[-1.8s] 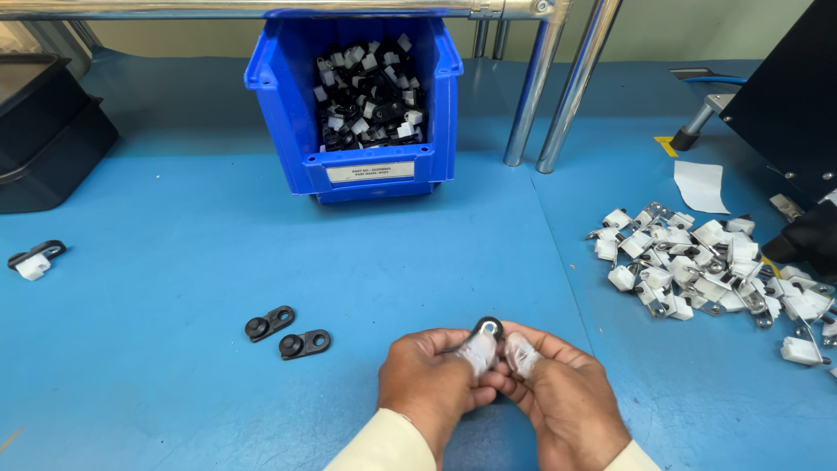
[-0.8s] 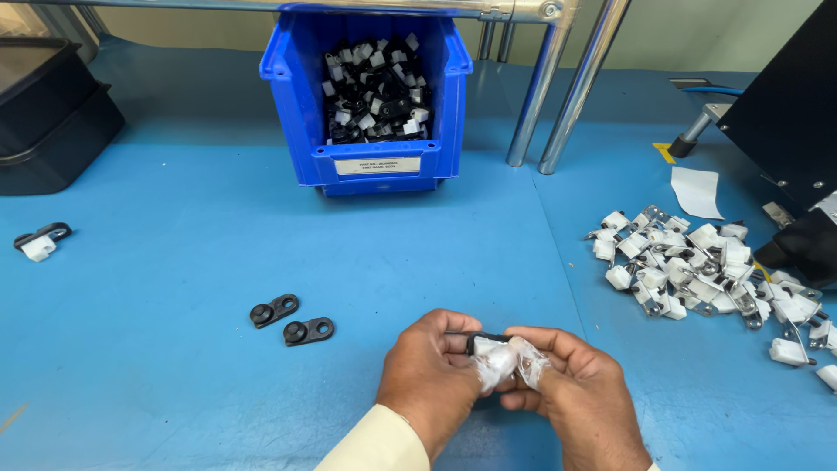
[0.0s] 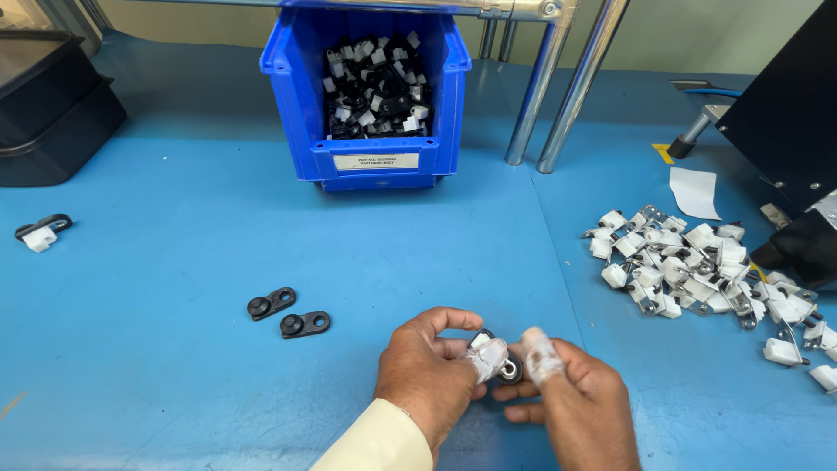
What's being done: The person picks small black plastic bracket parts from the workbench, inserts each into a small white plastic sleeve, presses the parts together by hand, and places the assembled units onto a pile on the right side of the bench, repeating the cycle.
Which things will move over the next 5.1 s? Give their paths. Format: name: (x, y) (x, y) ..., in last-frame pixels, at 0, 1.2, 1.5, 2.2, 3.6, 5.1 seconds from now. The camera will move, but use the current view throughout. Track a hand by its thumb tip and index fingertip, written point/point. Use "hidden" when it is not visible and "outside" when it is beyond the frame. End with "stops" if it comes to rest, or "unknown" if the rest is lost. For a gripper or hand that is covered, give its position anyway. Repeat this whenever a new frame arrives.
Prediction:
black bracket and white sleeve assembly: (496, 356) (495, 349) (493, 355) (459, 332) hidden hidden
black oval plastic bracket: (272, 304) (272, 304) (272, 304) (272, 304) (268, 288) (446, 350)
white plastic sleeve with metal tab: (613, 276) (613, 276) (613, 276) (613, 276) (613, 276) (519, 306)
left hand: (493, 353)/(481, 326) (495, 363)/(485, 341) (470, 330)/(476, 333) (437, 343)/(439, 320) (241, 294)/(250, 273) (433, 347)/(425, 347)
right hand: (533, 343)/(512, 354) (524, 384)/(511, 335) (522, 354)/(502, 347) (481, 346)/(485, 327) (608, 299)/(608, 271) (522, 314)/(522, 284)

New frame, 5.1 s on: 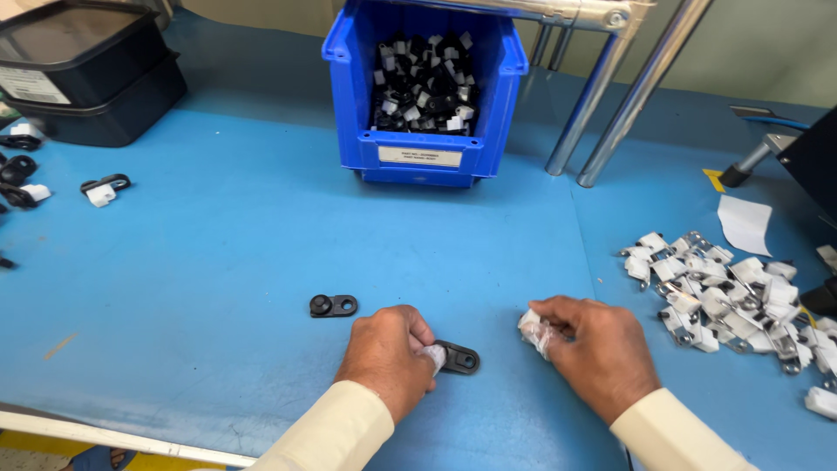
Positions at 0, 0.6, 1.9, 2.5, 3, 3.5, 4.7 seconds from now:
black oval plastic bracket: (452, 357) (496, 363) (524, 354) (534, 341) (527, 339) (526, 337) (442, 317)
white plastic sleeve with metal tab: (532, 323) (509, 354) (525, 342) (534, 335) (527, 337) (532, 331) (448, 307)
left hand: (440, 353)/(432, 351) (486, 358)/(480, 361) (525, 368)/(514, 338) (537, 355)/(526, 349) (529, 338)/(515, 340) (523, 355)/(521, 331) (446, 334)/(436, 306)
right hand: (534, 332)/(538, 302) (512, 371)/(518, 331) (553, 351)/(533, 320) (558, 336)/(538, 318) (539, 331)/(536, 311) (551, 317)/(542, 323) (489, 302)/(479, 322)

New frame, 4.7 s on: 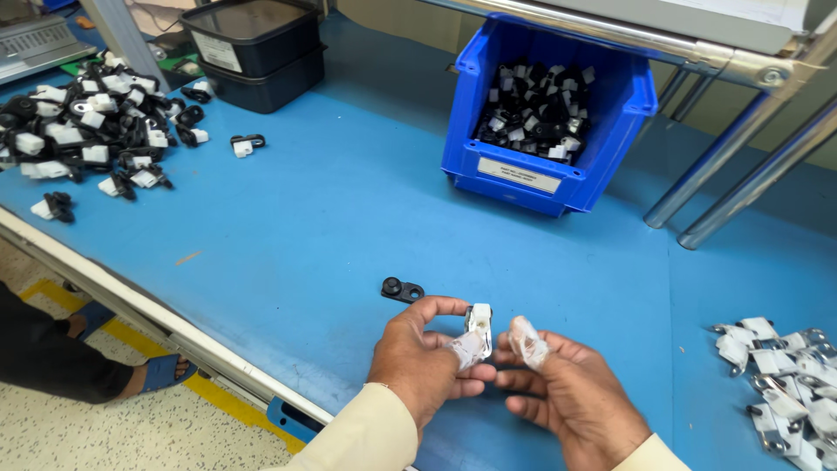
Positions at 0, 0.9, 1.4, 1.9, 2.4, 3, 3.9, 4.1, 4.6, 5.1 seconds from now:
black oval plastic bracket: (471, 330) (489, 361) (490, 352) (495, 350) (489, 345) (483, 333) (466, 319) (457, 322) (460, 359) (479, 355)
white plastic sleeve with metal tab: (480, 323) (499, 352) (492, 350) (503, 340) (498, 341) (490, 324) (470, 311) (458, 311) (460, 342) (478, 359)
left hand: (469, 343)/(467, 314) (481, 380)/(494, 339) (476, 369)/(482, 337) (489, 361)/(494, 328) (485, 354)/(494, 326) (455, 343)/(482, 313) (455, 318)/(460, 295) (444, 326)/(449, 300) (449, 338)/(470, 336) (467, 353)/(484, 337)
right hand: (520, 326)/(505, 344) (517, 361)/(501, 368) (518, 376)/(513, 359) (517, 357)/(499, 374) (512, 365)/(496, 364) (512, 348)/(491, 355) (492, 354)/(482, 341) (494, 344)/(475, 347) (490, 360)/(477, 363) (514, 371)/(500, 375)

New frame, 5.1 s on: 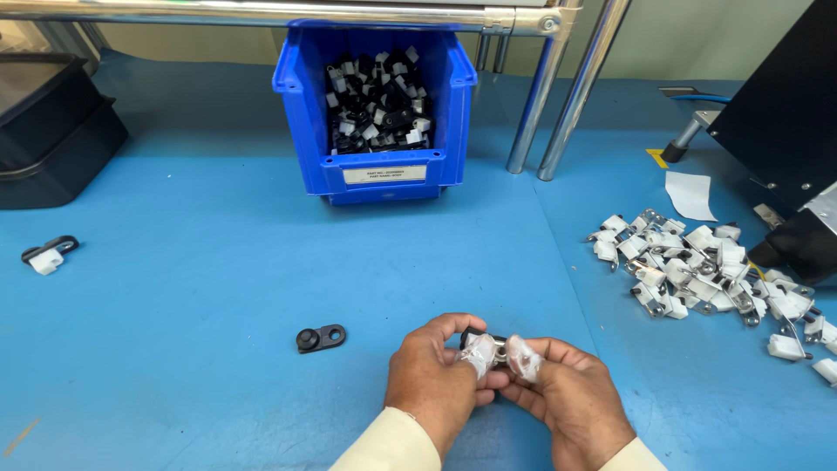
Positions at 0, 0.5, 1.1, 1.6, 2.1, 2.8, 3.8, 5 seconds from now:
black oval plastic bracket: (485, 345) (507, 348) (501, 357) (510, 349) (503, 352) (528, 380) (534, 392) (530, 372)
white plastic sleeve with metal tab: (485, 349) (503, 353) (501, 364) (505, 353) (500, 356) (524, 381) (534, 399) (529, 361)
left hand: (479, 351)/(485, 328) (498, 362)/(496, 334) (488, 371)/(493, 346) (499, 354)/(501, 342) (495, 357)/(494, 346) (519, 381)/(516, 374) (519, 409)/(527, 380) (525, 410)/(498, 350)
right hand: (518, 343)/(506, 352) (545, 333)/(520, 348) (530, 362)/(515, 360) (542, 346)/(523, 358) (542, 363)/(520, 363) (568, 349)/(538, 372) (563, 393)/(549, 385) (566, 360)/(551, 358)

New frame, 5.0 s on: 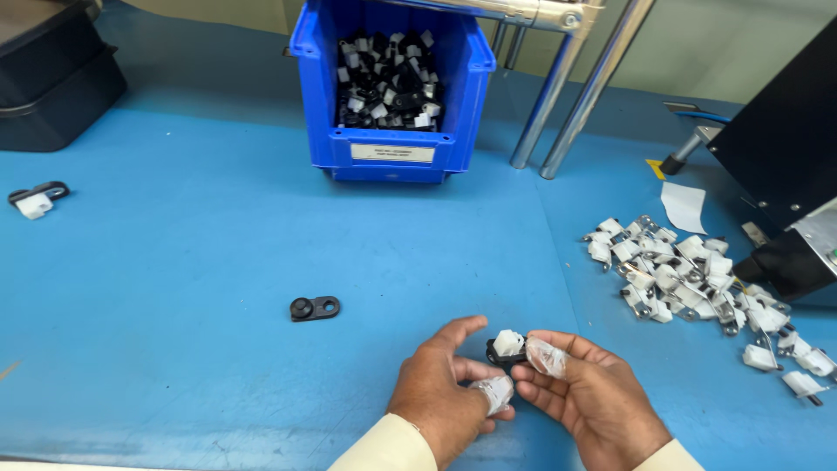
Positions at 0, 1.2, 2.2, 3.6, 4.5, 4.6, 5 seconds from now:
black oval plastic bracket: (509, 353) (445, 308) hidden hidden hidden hidden hidden
black oval plastic bracket: (315, 309) (315, 309) (328, 287) (465, 330) (477, 329) stops
white plastic sleeve with metal tab: (509, 343) (449, 309) hidden hidden hidden hidden hidden
white plastic sleeve with metal tab: hidden hidden (631, 282) (614, 300) (515, 310) (518, 308) (525, 297)
left hand: (501, 384)/(481, 328) (441, 321)/(434, 291) (324, 301)/(329, 275) (431, 344)/(422, 345) (467, 325)/(459, 319) (468, 322)/(458, 317) (465, 318)/(460, 314)
right hand: (544, 344)/(530, 342) (459, 284)/(448, 294) (638, 339)/(633, 331) (619, 322)/(613, 289) (522, 326)/(525, 304) (512, 324)/(524, 298) (515, 306)/(528, 278)

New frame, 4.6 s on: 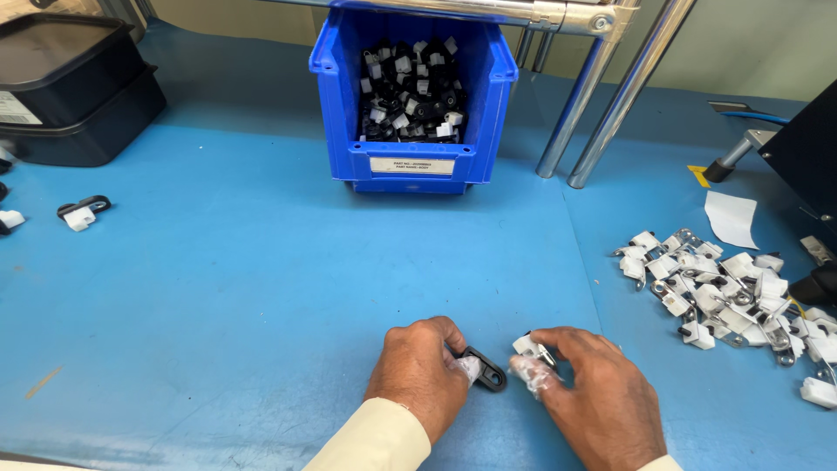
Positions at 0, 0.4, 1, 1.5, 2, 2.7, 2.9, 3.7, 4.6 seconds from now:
black oval plastic bracket: (483, 370) (486, 368) (493, 365) (502, 374) (507, 369) (537, 379) (543, 378) (548, 375) (540, 365)
white plastic sleeve with metal tab: (530, 347) (537, 335) (531, 337) (518, 363) (513, 367) (542, 362) (548, 360) (557, 357) (553, 363)
left hand: (470, 365)/(460, 358) (467, 360)/(463, 354) (466, 357)/(466, 358) (485, 364)/(481, 370) (487, 363)/(490, 361) (524, 375)/(522, 360) (525, 377)/(529, 359) (530, 377)/(531, 356) (530, 374)/(525, 369)
right hand: (522, 365)/(537, 335) (525, 346)/(541, 314) (532, 348)/(534, 324) (521, 372)/(527, 341) (525, 387)/(517, 347) (560, 366)/(542, 343) (565, 363)/(543, 339) (575, 361)/(551, 344) (551, 364)/(549, 344)

